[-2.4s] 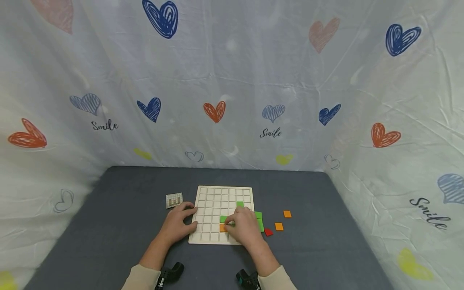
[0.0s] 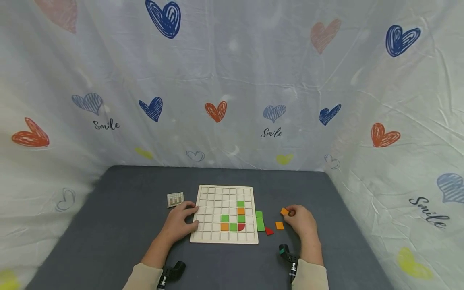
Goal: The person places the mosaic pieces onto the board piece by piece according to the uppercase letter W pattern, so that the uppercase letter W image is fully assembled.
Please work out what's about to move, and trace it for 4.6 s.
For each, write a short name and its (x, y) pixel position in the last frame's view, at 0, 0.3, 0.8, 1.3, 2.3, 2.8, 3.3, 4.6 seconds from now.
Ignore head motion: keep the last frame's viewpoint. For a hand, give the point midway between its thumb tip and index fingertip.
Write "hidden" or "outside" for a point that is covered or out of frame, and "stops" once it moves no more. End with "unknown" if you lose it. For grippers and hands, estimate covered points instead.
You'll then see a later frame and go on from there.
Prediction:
orange square tile: (284, 212) (266, 206) (234, 203) (224, 210) stops
green square tile: (259, 214) (259, 214) hidden hidden hidden (258, 214) (259, 214) (244, 210)
right hand: (284, 214) (266, 209) (233, 204) (222, 212) (246, 208) (258, 214) (257, 213) (245, 212)

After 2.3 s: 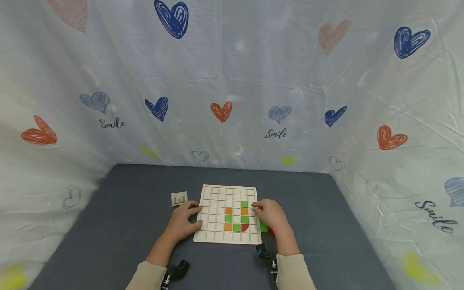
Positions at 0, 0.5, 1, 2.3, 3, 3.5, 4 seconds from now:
green square tile: hidden (262, 215) (263, 214) (248, 210) (219, 225) stops
right hand: (250, 208) (261, 215) (261, 213) (249, 213) (220, 227) (222, 231) (228, 226)

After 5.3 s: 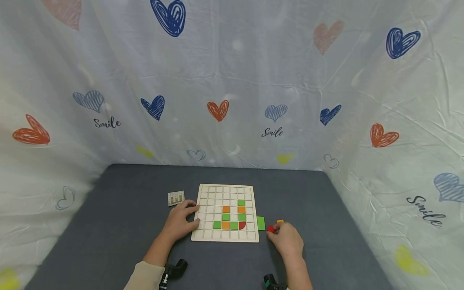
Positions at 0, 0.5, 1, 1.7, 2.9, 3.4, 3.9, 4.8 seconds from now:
red quarter-circle tile: (271, 229) (265, 220) (246, 216) (216, 218) (208, 225) stops
right hand: (270, 234) (265, 223) (244, 219) (215, 221) (206, 227) (207, 227) (207, 226) (258, 222)

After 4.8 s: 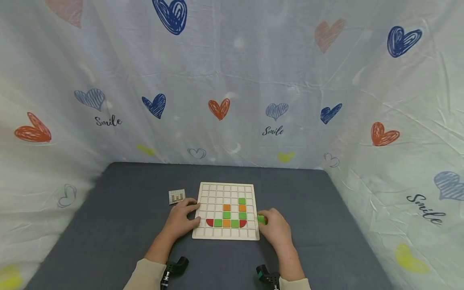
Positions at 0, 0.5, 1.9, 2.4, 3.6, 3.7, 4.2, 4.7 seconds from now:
green square tile: (262, 224) (262, 223) (232, 209) (215, 211) (210, 214) stops
right hand: (258, 220) (263, 223) (233, 210) (216, 212) (211, 213) (215, 212) (238, 210) (262, 213)

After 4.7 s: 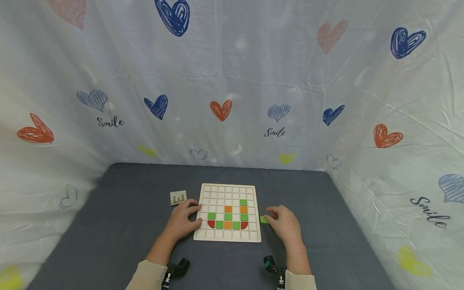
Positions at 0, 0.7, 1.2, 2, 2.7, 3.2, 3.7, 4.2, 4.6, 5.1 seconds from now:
orange square tile: (284, 223) (284, 223) (279, 219) (244, 206) (219, 205) (212, 208) stops
right hand: (264, 215) (284, 226) (279, 222) (243, 207) (217, 206) (209, 210) (210, 210) (218, 209) (232, 211) (260, 215)

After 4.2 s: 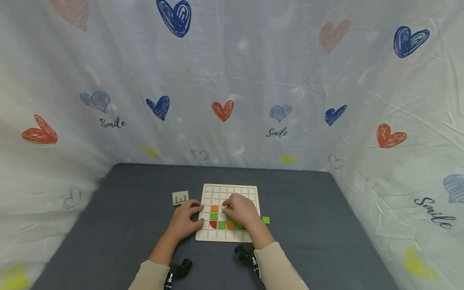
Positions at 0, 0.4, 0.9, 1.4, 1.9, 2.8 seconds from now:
green square tile: (266, 220) (266, 220) (266, 220) (266, 219) (263, 214) (236, 199)
right hand: (220, 209) (234, 211) (262, 215) (266, 220) (261, 215) (235, 199)

